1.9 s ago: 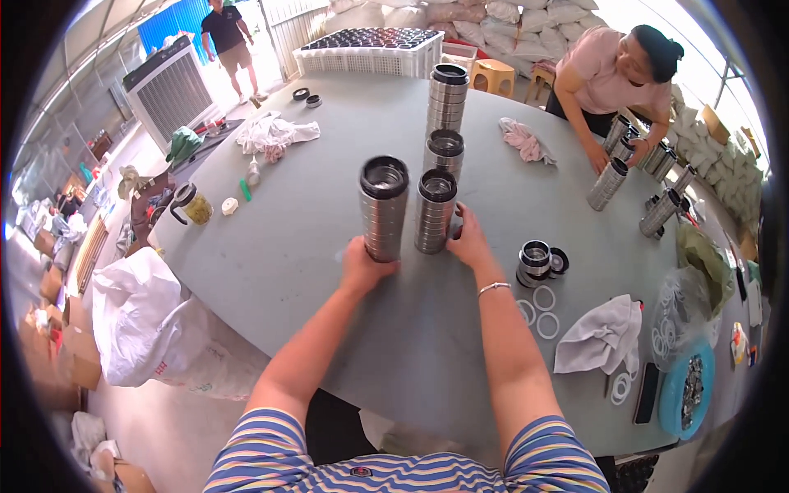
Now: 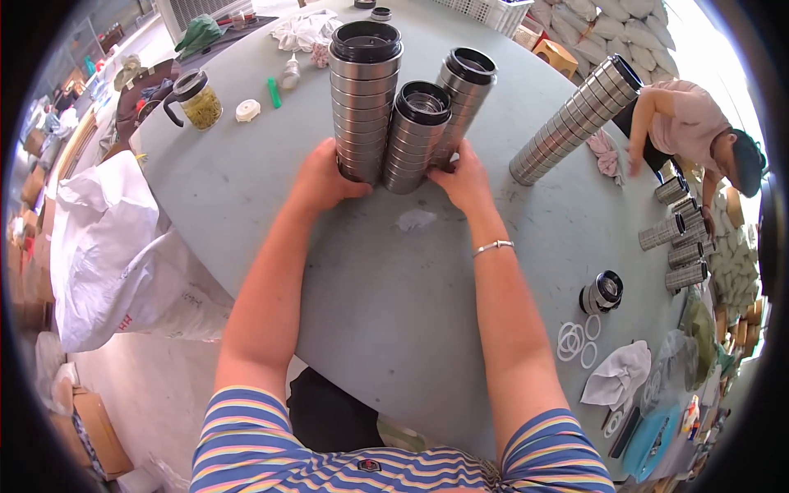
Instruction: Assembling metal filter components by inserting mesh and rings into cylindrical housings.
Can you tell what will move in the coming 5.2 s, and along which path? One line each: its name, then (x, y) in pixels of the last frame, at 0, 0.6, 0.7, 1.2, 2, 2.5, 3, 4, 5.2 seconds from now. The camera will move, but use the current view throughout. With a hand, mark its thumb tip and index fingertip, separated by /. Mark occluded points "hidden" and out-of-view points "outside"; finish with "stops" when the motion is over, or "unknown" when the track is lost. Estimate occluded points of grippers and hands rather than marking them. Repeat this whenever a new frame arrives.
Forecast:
tall stack of steel filter housings: (364, 108) (338, 108) (343, 107) (345, 120) stops
short stack of steel filter housings: (414, 138) (398, 145) stops
medium stack of steel filter housings: (461, 101) (410, 60) stops
tallest stack of steel filter housings: (573, 122) (573, 122) (573, 122) (536, 96) (478, 88) stops
left hand: (366, 190)/(351, 154) (340, 202)/(338, 153) (337, 200)/(340, 152) (338, 192)/(344, 157) (319, 191)/(319, 176) (274, 333)/(262, 317) (271, 396)/(283, 388) (379, 313)/(368, 289) (395, 304)/(387, 292)
right hand: (425, 173)/(445, 149) (487, 179)/(498, 178) (524, 180)/(543, 179) (479, 162)/(497, 145) (445, 383)/(463, 351) (450, 435)/(464, 400) outside/(374, 479) (547, 422)/(559, 414) (556, 411)/(560, 402)

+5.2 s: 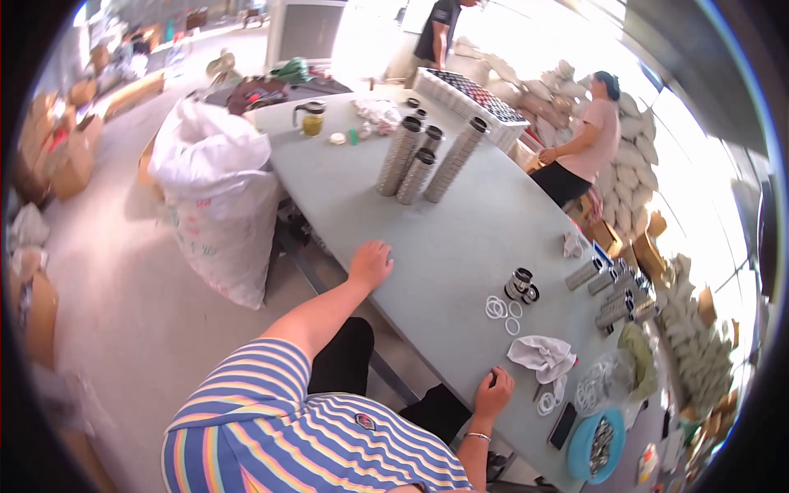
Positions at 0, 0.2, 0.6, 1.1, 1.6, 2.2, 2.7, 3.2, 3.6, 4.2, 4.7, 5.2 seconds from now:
black and steel mesh filter: (530, 293) (530, 293) (530, 293) (530, 293) (530, 293) (530, 293) (530, 293) (530, 293) (530, 293) (530, 293) (533, 302) (508, 350)
black and steel mesh filter: (521, 277) (521, 277) (521, 277) (521, 277) (521, 277) (521, 277) (521, 277) (521, 277) (521, 277) (521, 282) (505, 284) (475, 332)
black and steel mesh filter: (513, 291) (513, 291) (513, 291) (513, 291) (513, 291) (513, 291) (513, 291) (513, 291) (513, 291) (517, 294) (511, 271) (488, 318)
black and steel mesh filter: (517, 285) (517, 285) (517, 285) (517, 285) (517, 285) (517, 285) (517, 285) (517, 285) (517, 285) (518, 290) (509, 275) (484, 321)
left hand: (390, 261)/(387, 252) (390, 269)/(388, 258) (289, 371)/(285, 360) (376, 317)/(381, 307) (408, 325)/(417, 309) (422, 317)/(427, 302) (416, 304)/(416, 291) (412, 297)/(410, 292) (407, 293)/(410, 286) (511, 309)/(530, 276) (502, 260)/(511, 276) (480, 301)/(488, 326)
right hand: (491, 377)/(494, 370) (492, 381)/(497, 373) (447, 457)/(451, 450) (367, 405)/(364, 406) (386, 368)/(381, 372) (380, 381)/(383, 385) (433, 343)/(431, 340) (460, 313)/(457, 314) (457, 316)/(458, 315) (522, 322)/(530, 318) (540, 303)/(529, 298) (528, 349)/(506, 339)

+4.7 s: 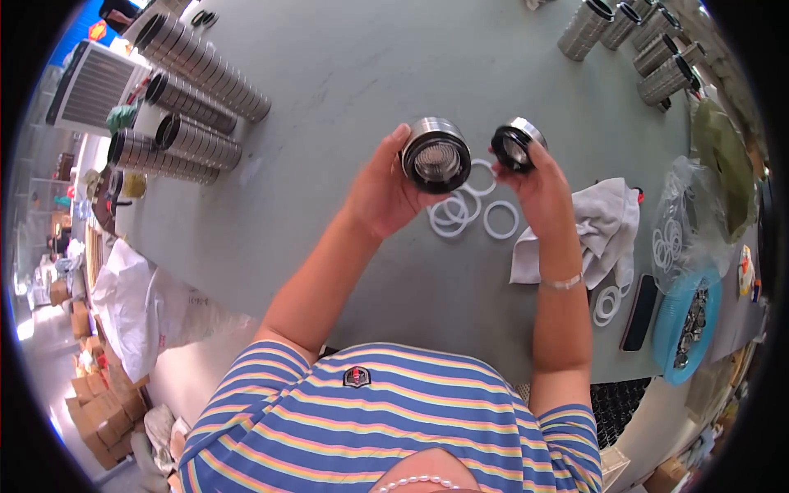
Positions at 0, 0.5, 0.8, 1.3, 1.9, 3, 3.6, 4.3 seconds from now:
black and steel mesh filter: (518, 144) (504, 280) (490, 316) (501, 294) hidden (500, 305) stops
black and steel mesh filter: (436, 160) (428, 293) (401, 284) (420, 318) (423, 293) (384, 289) stops
black and steel mesh filter: (434, 126) (437, 255) (437, 315) (458, 313) (450, 310) (399, 245) stops
black and steel mesh filter: (435, 136) (434, 263) (429, 298) (449, 311) (474, 320) (452, 255) stops
white silicone ring: (501, 219) (501, 219) (501, 219) (501, 219) (501, 219) (501, 219) (519, 240) (502, 302)
left hand: (398, 127)/(443, 130) (398, 249)/(448, 260) (425, 312)/(405, 245) (445, 341)/(431, 276) (413, 282)/(419, 272) (411, 251)/(398, 210) (445, 283)/(453, 273) (483, 334)/(504, 301)
right hand: (531, 144)/(507, 135) (539, 267)/(491, 266) (471, 334)/(515, 284) (440, 342)/(468, 297) (448, 337)/(478, 290) (488, 261)/(494, 235) (542, 247)/(537, 243) (554, 297)/(560, 298)

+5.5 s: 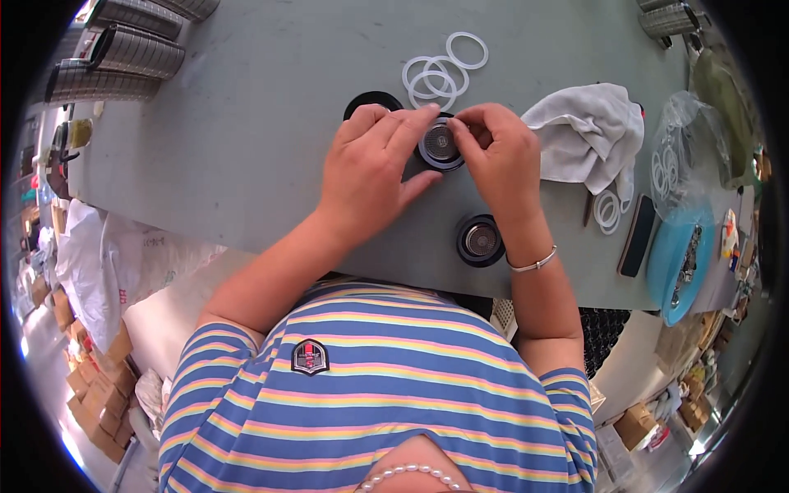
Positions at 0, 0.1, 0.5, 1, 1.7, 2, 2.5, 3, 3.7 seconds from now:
black and steel mesh filter: (348, 178) (348, 178) (348, 178) (348, 178) (348, 178) (348, 178) (365, 198) (413, 230) (419, 234)
black and steel mesh filter: (371, 107) (371, 107) (385, 122) (421, 164) (418, 169) (421, 172) (418, 152) stops
black and steel mesh filter: (441, 143) (445, 144) (476, 180) stops
white silicone ring: (440, 144) (444, 144) (481, 180) (481, 180) hidden hidden hidden hidden hidden
white silicone ring: (607, 208) (607, 208) (607, 208) (605, 200) (417, 170) (421, 172) (416, 150) hidden hidden
white silicone ring: hidden hidden hidden hidden (587, 194) (587, 194) (587, 194) (509, 234) (420, 234)
left hand: (433, 173)/(436, 109) (437, 176)/(440, 121) (412, 161)/(408, 111) (416, 195)/(410, 147) (416, 205)/(407, 141) (419, 208)/(415, 153) (403, 215)/(374, 144) (413, 264)/(419, 202) (409, 270)/(425, 233)
right hand: (453, 124)/(463, 123) (465, 125)/(475, 125) (594, 222)/(604, 216) (613, 207)/(612, 206) (440, 166)/(444, 159) (515, 157)/(524, 161) (590, 219)/(600, 205) (537, 231)/(533, 227) (475, 236)/(484, 227)

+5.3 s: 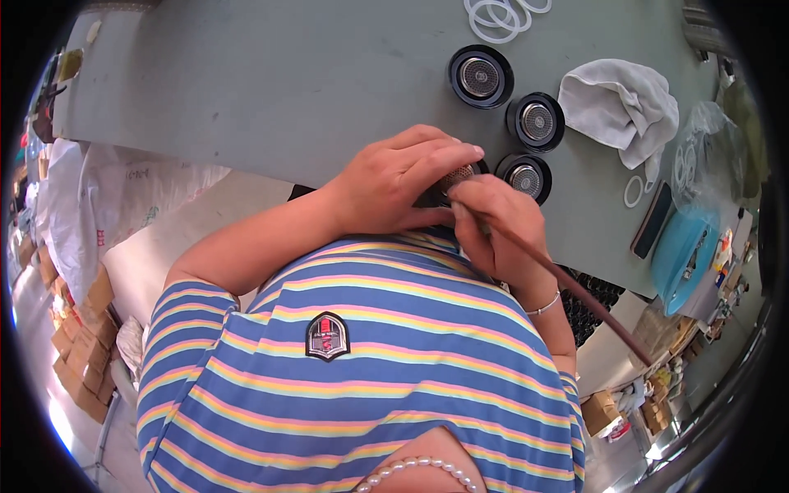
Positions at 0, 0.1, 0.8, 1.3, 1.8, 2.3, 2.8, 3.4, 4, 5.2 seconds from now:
black and steel mesh filter: (524, 179) (524, 179) (524, 179) (524, 179) (524, 179) (524, 179) (524, 179) (524, 179) (524, 179) (466, 178)
black and steel mesh filter: (460, 182) (457, 181) (372, 52) outside stops
black and steel mesh filter: (481, 76) (481, 76) (481, 76) (484, 81) (484, 82) (450, 57) outside stops
black and steel mesh filter: (535, 122) (535, 122) (535, 122) (535, 122) (535, 122) (535, 122) (535, 122) (471, 108) (467, 108) outside
brown wooden chopstick: (557, 271) (569, 251) (640, 189) (631, 142) (626, 80) (637, 145) (622, 158) (615, 141) (604, 141) (571, 268)
left hand: (450, 207)/(476, 156) (453, 211)/(480, 146) (411, 110)/(395, 22) (485, 114)/(479, 58) (488, 115)/(486, 47) (460, 85)/(440, 11) (437, 82)/(414, 12) (475, 141)/(475, 88) (475, 146)/(482, 71) (459, 208)/(468, 159)
right hand: (456, 207)/(456, 197) (475, 183)/(478, 173) (577, 151)/(567, 140) (534, 90)/(537, 81) (503, 64)/(504, 59) (583, 108)/(574, 96) (562, 115)/(557, 102) (507, 133)/(510, 125) (515, 132)/(513, 129) (499, 191)/(509, 189)

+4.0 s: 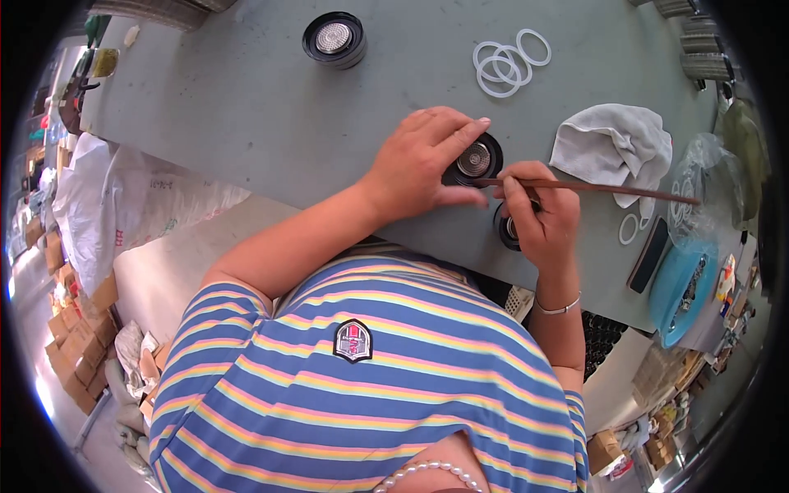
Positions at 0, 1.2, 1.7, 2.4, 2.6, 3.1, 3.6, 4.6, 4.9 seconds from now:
black and steel mesh filter: (507, 227) (472, 221) (482, 220) (481, 220) (482, 218) (468, 195) (358, 19) (352, 11) (352, 11)
black and steel mesh filter: (475, 159) (357, 29) stops
brown wooden chopstick: (592, 187) (558, 302) (578, 301) (584, 259) (593, 256) (589, 243) (528, 153) (607, 145) (610, 111)
left hand: (481, 194)/(489, 126) (465, 248)/(474, 205) (468, 250)/(484, 205) (474, 248)/(495, 193) (476, 248)/(502, 178) (465, 222)/(473, 153) (381, 42)/outside (550, 104)/(566, 74) (556, 112)/(564, 99)
right hand: (515, 181)/(513, 178) (498, 233)/(507, 232) (524, 234)/(529, 235) (485, 228)/(491, 229) (502, 211)/(506, 214) (572, 223)/(551, 222) (521, 111)/(527, 98) (609, 137)/(625, 156) (635, 15)/(656, 30)

